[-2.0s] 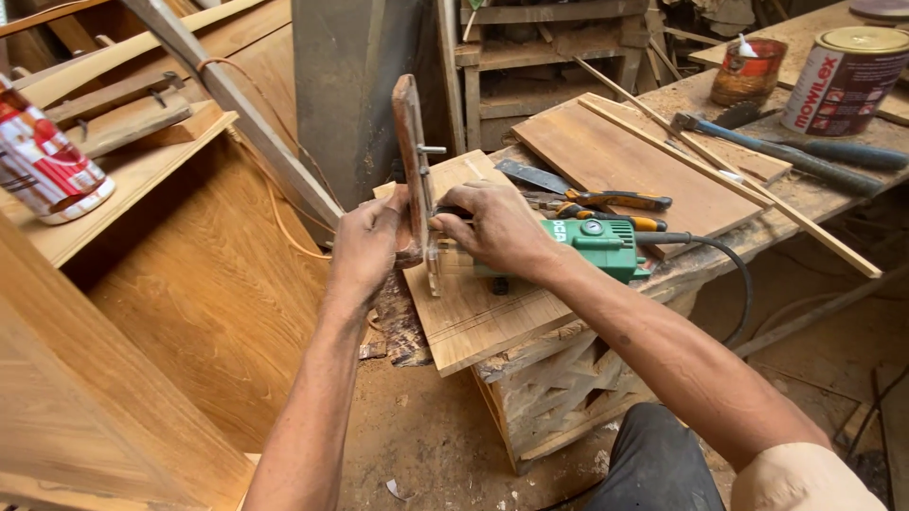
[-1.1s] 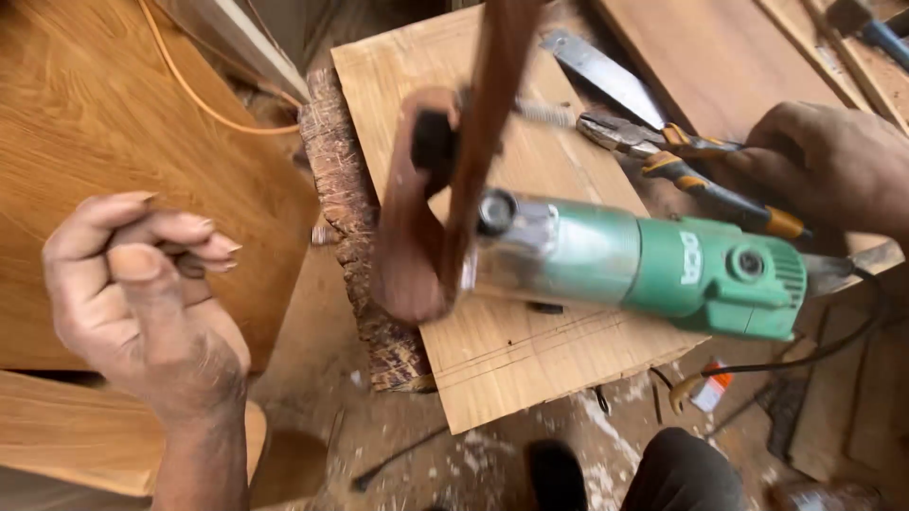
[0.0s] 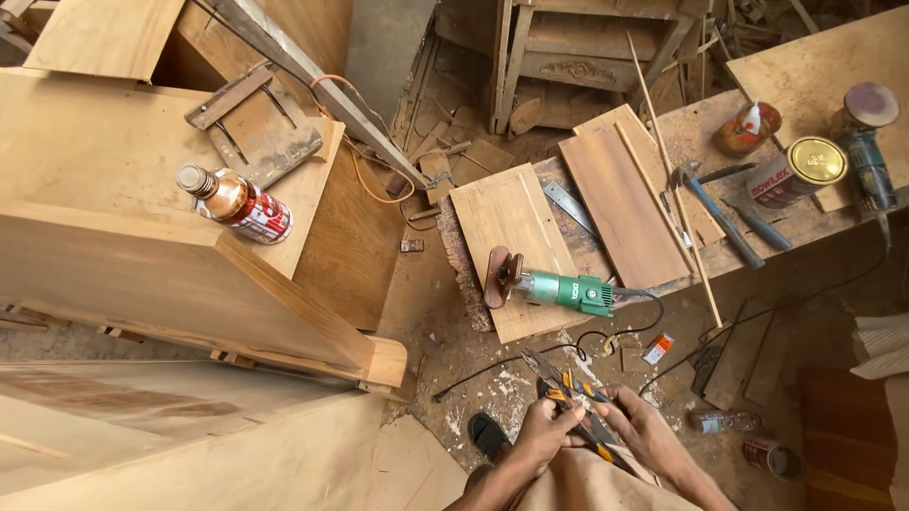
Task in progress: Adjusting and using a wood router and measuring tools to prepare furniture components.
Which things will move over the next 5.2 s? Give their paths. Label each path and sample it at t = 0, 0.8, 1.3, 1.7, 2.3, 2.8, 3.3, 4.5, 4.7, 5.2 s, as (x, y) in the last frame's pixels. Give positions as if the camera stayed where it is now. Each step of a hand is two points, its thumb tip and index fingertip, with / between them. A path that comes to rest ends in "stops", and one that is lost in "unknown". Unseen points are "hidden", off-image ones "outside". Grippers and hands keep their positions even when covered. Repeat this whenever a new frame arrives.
pliers with orange and black handles: (572, 397) (566, 308) (555, 305) (553, 304) (555, 303) (551, 299) (550, 296) (558, 289) stops
left hand: (578, 414)/(575, 410) (580, 320)/(565, 327) (570, 308)/(557, 318) (569, 308)/(552, 315) (571, 307)/(550, 312) (570, 307)/(553, 310) (570, 301)/(555, 307) (511, 276)/(505, 271) (510, 277)/(506, 272) (516, 270)/(508, 265)
right hand: (603, 407)/(597, 403) (593, 285)/(585, 283) (576, 278)/(569, 277) (573, 277)/(566, 273) (581, 275)/(574, 269) (586, 320)/(567, 261) (589, 317)/(561, 258) (588, 319)/(566, 263) (585, 323)/(567, 265) (579, 335)/(571, 270)

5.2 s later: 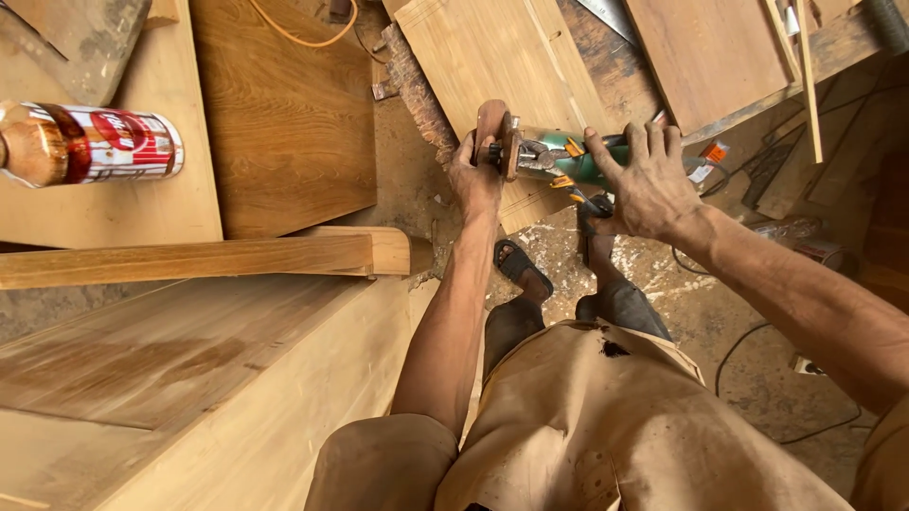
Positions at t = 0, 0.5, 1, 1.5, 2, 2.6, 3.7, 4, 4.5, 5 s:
green trim router with wooden fence: (562, 156) (561, 164) (578, 197) (578, 197) (578, 197) (614, 279) outside outside outside (635, 423)
pliers with orange and black handles: (570, 165) (559, 175) (564, 204) (719, 36) (721, 56) stops
left hand: (504, 136)/(493, 128) (535, 211)/(537, 217) (572, 231)/(582, 234) (542, 265)/(545, 257) (489, 420)/(488, 414) (546, 424)/(530, 385) outside outside outside (661, 421)/(622, 372)
right hand: (601, 226)/(591, 129) (595, 230)/(584, 133) (619, 189)/(603, 173) (782, 55)/(776, 28) (691, 143)/(680, 95) (646, 346)/(594, 259) outside outside (734, 459)/(720, 443) (780, 269)/(777, 274)

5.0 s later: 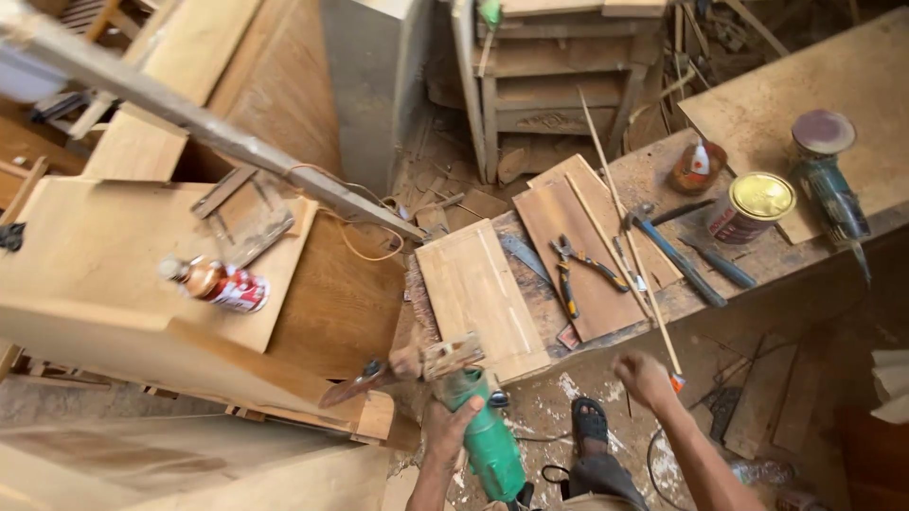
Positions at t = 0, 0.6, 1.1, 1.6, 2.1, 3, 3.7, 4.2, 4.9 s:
green trim router with wooden fence: (469, 405) (461, 388) (458, 385) (432, 414) (414, 427) (448, 376) (489, 366) (494, 368) (505, 371)
steel try square with red handle: (530, 264) (530, 264) (530, 264) (530, 264) (530, 264) (571, 259) (564, 268) (567, 275) (562, 218)
reddish-brown wooden board: (577, 258) (577, 258) (577, 258) (580, 236) (589, 238) stops
thin light-brown wooden panel: (611, 220) (611, 220) (611, 220) (600, 201) (585, 189) stops
long thin wooden strip: (628, 234) (628, 234) (628, 234) (628, 226) (608, 172) stops
shorter wooden strip: (608, 244) (608, 244) (608, 244) (591, 202) (603, 186) stops
left hand: (482, 405)/(479, 395) (469, 391)/(451, 379) (462, 388)/(444, 377) (434, 415)/(419, 402) (420, 431)/(405, 418) (462, 372)/(456, 361) (508, 360)/(500, 339) (511, 363)/(503, 341) (522, 368)/(515, 341)
right hand: (616, 369)/(618, 374) (613, 272)/(613, 272) (602, 317)/(615, 307) (595, 310)/(619, 298) (576, 303)/(581, 310) (596, 284)/(599, 300) (585, 268)/(598, 266) (592, 273)/(601, 274) (559, 233)/(553, 229)

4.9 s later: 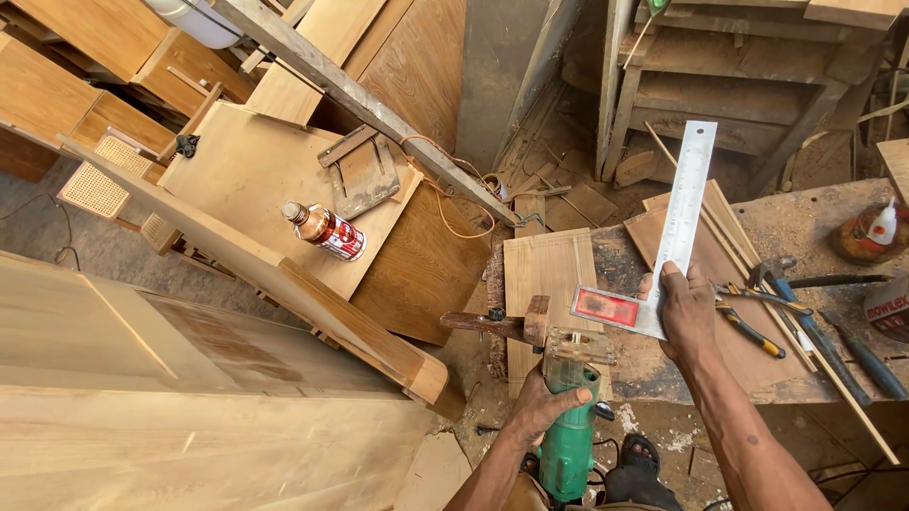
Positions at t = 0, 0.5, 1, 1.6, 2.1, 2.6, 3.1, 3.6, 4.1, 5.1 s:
steel try square with red handle: (675, 248) (657, 248) (699, 239) (673, 237) (682, 280) (669, 319) (668, 320) (668, 323) (672, 323) (698, 256)
right hand: (666, 266)/(660, 259) (652, 266)/(645, 257) (647, 266)/(638, 260) (661, 263)/(655, 249) (720, 298)/(734, 305) (696, 328)/(711, 323) (695, 330)/(717, 333) (695, 335)/(713, 332) (698, 335)/(720, 339) (683, 262)/(674, 259)

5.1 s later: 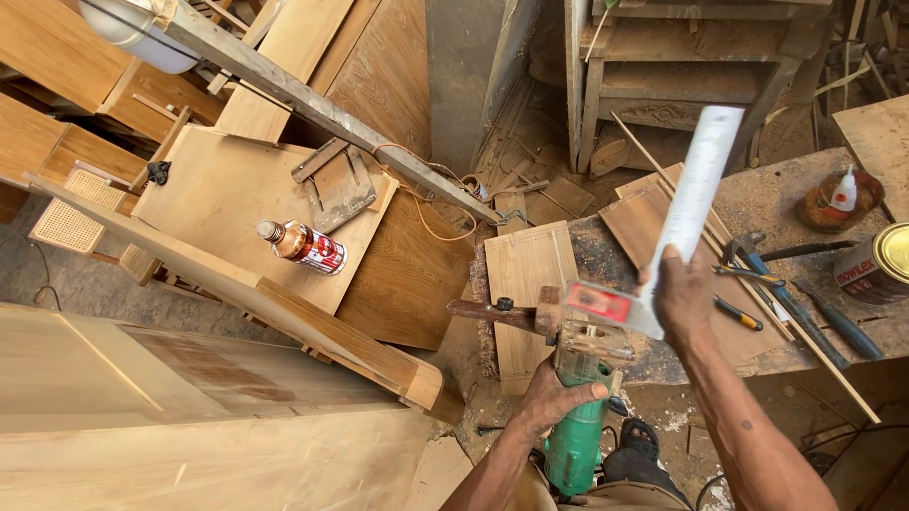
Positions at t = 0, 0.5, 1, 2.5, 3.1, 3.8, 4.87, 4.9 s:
steel try square with red handle: (679, 238) (685, 274) (671, 309) (672, 318) (716, 228) (691, 212) (670, 311) (670, 310)
right hand: (670, 245)/(662, 243) (725, 290)/(737, 292) (694, 320)/(725, 339) (694, 332)/(709, 336) (706, 243)/(707, 222) (712, 242)/(713, 269) (690, 324)/(706, 328) (690, 324)/(706, 329)

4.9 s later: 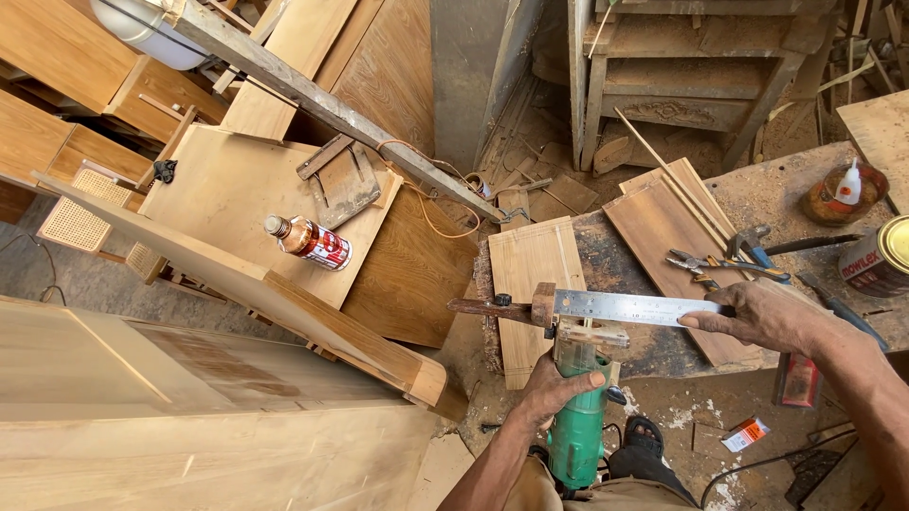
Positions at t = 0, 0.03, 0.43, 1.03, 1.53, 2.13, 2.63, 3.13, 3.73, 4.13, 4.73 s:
green trim router with wooden fence: (577, 380) (577, 380) (582, 380) (590, 385) (585, 386) (585, 384) (585, 383) (594, 387) (600, 394) (586, 381) (585, 382)
steel try square with red handle: (673, 311) (673, 311) (705, 239) (707, 227) (697, 257) (682, 314) (683, 313) (720, 223) (712, 222) (693, 289) (678, 312)
left hand: (597, 383)/(597, 357) (598, 383)/(597, 357) (600, 386)/(600, 357) (610, 393)/(610, 362) (605, 389)/(605, 363) (606, 387)/(604, 359) (607, 387)/(605, 359) (614, 390)/(615, 358) (618, 396)/(619, 363) (603, 383)/(599, 360) (606, 383)/(604, 363)
right hand: (694, 325)/(710, 329) (693, 324)/(710, 330) (735, 278)/(726, 278) (695, 242)/(687, 228) (731, 281)/(741, 291) (703, 326)/(738, 339) (711, 321)/(722, 319) (708, 232)/(700, 229) (702, 232)/(693, 227) (719, 302)/(724, 302) (695, 322)/(731, 338)

